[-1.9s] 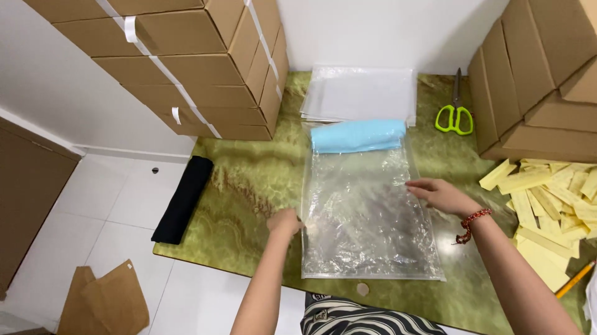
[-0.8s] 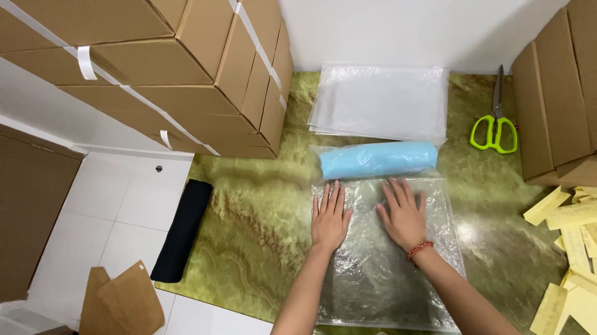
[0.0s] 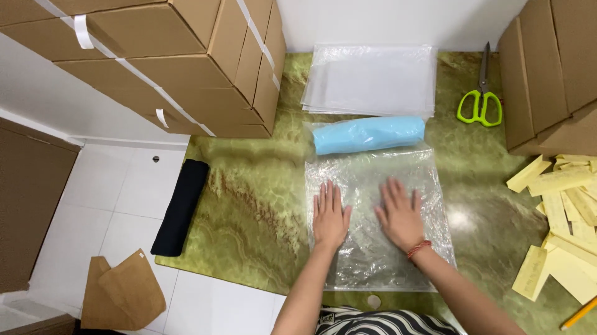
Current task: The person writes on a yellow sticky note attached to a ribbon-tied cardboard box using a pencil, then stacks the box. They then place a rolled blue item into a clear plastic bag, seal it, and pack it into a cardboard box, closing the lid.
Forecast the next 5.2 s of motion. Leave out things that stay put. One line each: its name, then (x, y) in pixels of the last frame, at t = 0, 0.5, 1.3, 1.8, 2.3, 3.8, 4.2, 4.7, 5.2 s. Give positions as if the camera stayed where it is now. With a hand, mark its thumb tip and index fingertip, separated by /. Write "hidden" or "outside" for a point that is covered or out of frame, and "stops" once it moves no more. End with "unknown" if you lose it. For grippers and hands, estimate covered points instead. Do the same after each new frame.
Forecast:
clear plastic bag with rolled blue item: (375, 200) (372, 203) (374, 207) (377, 210) (374, 207) (366, 189) (365, 187) (367, 193) (364, 201)
left hand: (350, 205)/(339, 187) (349, 246)/(342, 225) (448, 282)/(454, 264) (445, 251)/(445, 246) (442, 239)/(437, 243) (309, 246)/(302, 265) (334, 223)/(339, 228) (312, 202)/(311, 196) (304, 191)/(299, 191)
right hand: (373, 205)/(378, 184) (412, 249)/(415, 223) (468, 280)/(459, 265) (449, 250)/(450, 251) (446, 235)/(443, 238) (459, 192)/(449, 194) (437, 188)/(417, 196) (421, 231)/(422, 248) (424, 202)/(433, 199)

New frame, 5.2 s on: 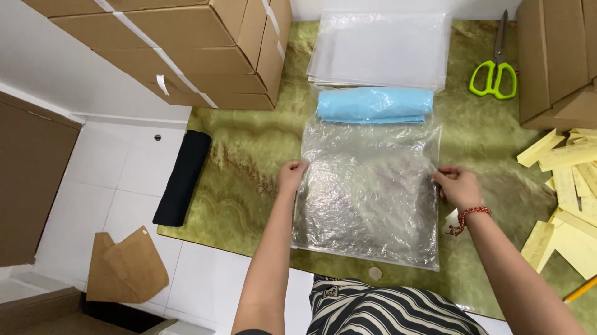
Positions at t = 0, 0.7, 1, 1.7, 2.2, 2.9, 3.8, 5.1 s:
clear plastic bag with rolled blue item: (370, 172) (374, 151) (375, 100) (371, 156) (370, 165) (408, 203) stops
brown cardboard box with hinged lid: (584, 33) (584, 33) (584, 33) (584, 33) (584, 33) (584, 33) outside (566, 3)
left hand: (309, 163)/(304, 164) (299, 136)/(302, 135) (299, 63)/(302, 69) (294, 175)/(297, 177) (305, 196)/(304, 203) (379, 165)/(375, 168) (490, 105)/(486, 113) (446, 85)/(398, 57)
right hand: (431, 175)/(440, 172) (454, 143)/(455, 148) (474, 66)/(471, 75) (454, 191)/(449, 192) (434, 198)/(441, 199) (491, 224)/(504, 216) outside (507, 96)/(494, 111)

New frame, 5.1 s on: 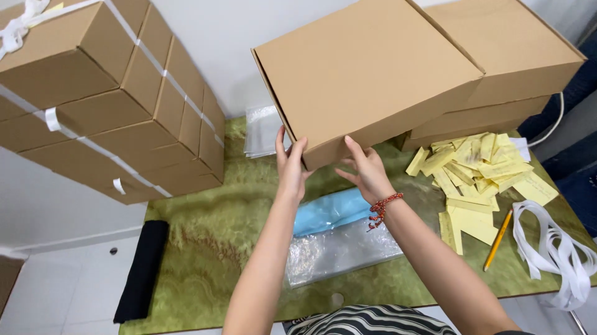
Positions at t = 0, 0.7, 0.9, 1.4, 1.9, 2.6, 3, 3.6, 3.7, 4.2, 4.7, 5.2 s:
clear plastic bag with rolled blue item: (340, 234) (340, 234) (340, 234) (340, 234) (340, 234) (340, 234) (344, 229) (352, 245) (354, 250) (362, 254) (362, 254) (352, 215)
brown cardboard box with hinged lid: (364, 79) (320, 149) (321, 151) (328, 149) (319, 135) (315, 141) stops
left hand: (307, 133)/(282, 124) (254, 179)/(250, 180) (251, 178)/(250, 181) (266, 185)/(252, 185) (256, 188)/(250, 181) (262, 198)/(253, 203) (301, 221)/(268, 224) (305, 265)/(289, 252) (306, 270)/(292, 258) (305, 231)/(297, 240) (310, 234)/(301, 240) (288, 205)/(279, 197)
right hand: (343, 131)/(357, 143) (347, 180)/(349, 190) (350, 188)/(350, 195) (337, 105)/(335, 118) (303, 46)/(304, 27) (373, 127)/(367, 125) (395, 201)/(401, 196) (401, 250)/(410, 248) (405, 257)/(414, 255) (410, 219)/(420, 230) (392, 217)/(401, 226) (400, 178)/(397, 180)

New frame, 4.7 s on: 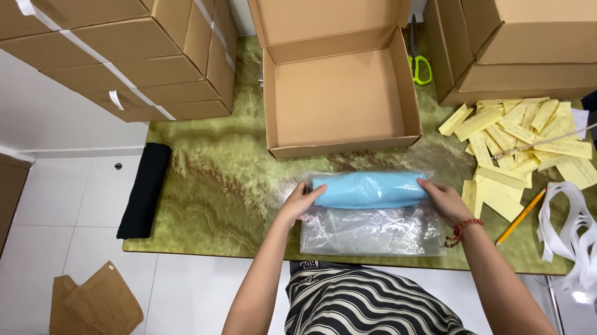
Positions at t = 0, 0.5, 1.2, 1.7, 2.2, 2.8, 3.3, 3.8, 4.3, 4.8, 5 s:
clear plastic bag with rolled blue item: (371, 211) (372, 173) (342, 103) (342, 109) (336, 111) (336, 111) (336, 111) hidden hidden hidden hidden
brown cardboard box with hinged lid: (338, 84) (338, 84) (338, 84) (338, 84) (343, 65) (345, 75) (343, 80) (338, 103) (340, 106) stops
left hand: (323, 184)/(311, 188) (308, 153)/(297, 142) (293, 76)/(289, 88) (297, 91)/(279, 83) (268, 128)/(263, 116) (267, 142)/(262, 132) (251, 135)/(251, 129) (234, 140)/(242, 128) (255, 141)/(253, 134) (267, 148)/(261, 149) (262, 145)/(258, 147)
right hand: (415, 180)/(419, 190) (440, 141)/(434, 142) (368, 60)/(384, 61) (394, 49)/(394, 47) outside (418, 23)/(429, 2) (436, 82)/(443, 56) (424, 162)/(426, 150) (427, 148)/(454, 117) (416, 136)/(425, 122) (421, 132)/(426, 123)

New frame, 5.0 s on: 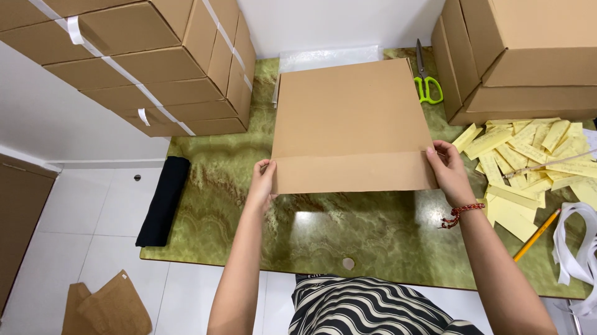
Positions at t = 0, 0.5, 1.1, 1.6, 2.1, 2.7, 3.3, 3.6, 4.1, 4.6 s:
brown cardboard box with hinged lid: (351, 126) (352, 119) (349, 132) (348, 131) (351, 132) (360, 119) (378, 115) (370, 118) (370, 109) (368, 114)
left hand: (274, 161)/(270, 163) (262, 142)/(265, 142) (277, 171)/(267, 175) (284, 155)/(274, 157) (285, 144)/(267, 136) (264, 128)/(274, 123) (212, 102)/(251, 95) (230, 104)/(247, 110) (266, 116)/(260, 99) (244, 111)/(243, 106)
right hand: (428, 151)/(433, 143) (447, 132)/(444, 136) (421, 170)/(434, 163) (420, 149)/(423, 150) (417, 128)/(429, 126) (465, 95)/(447, 87) (566, 77)/(493, 65) (544, 80)/(479, 64) (544, 79)/(483, 58) (532, 76)/(483, 54)

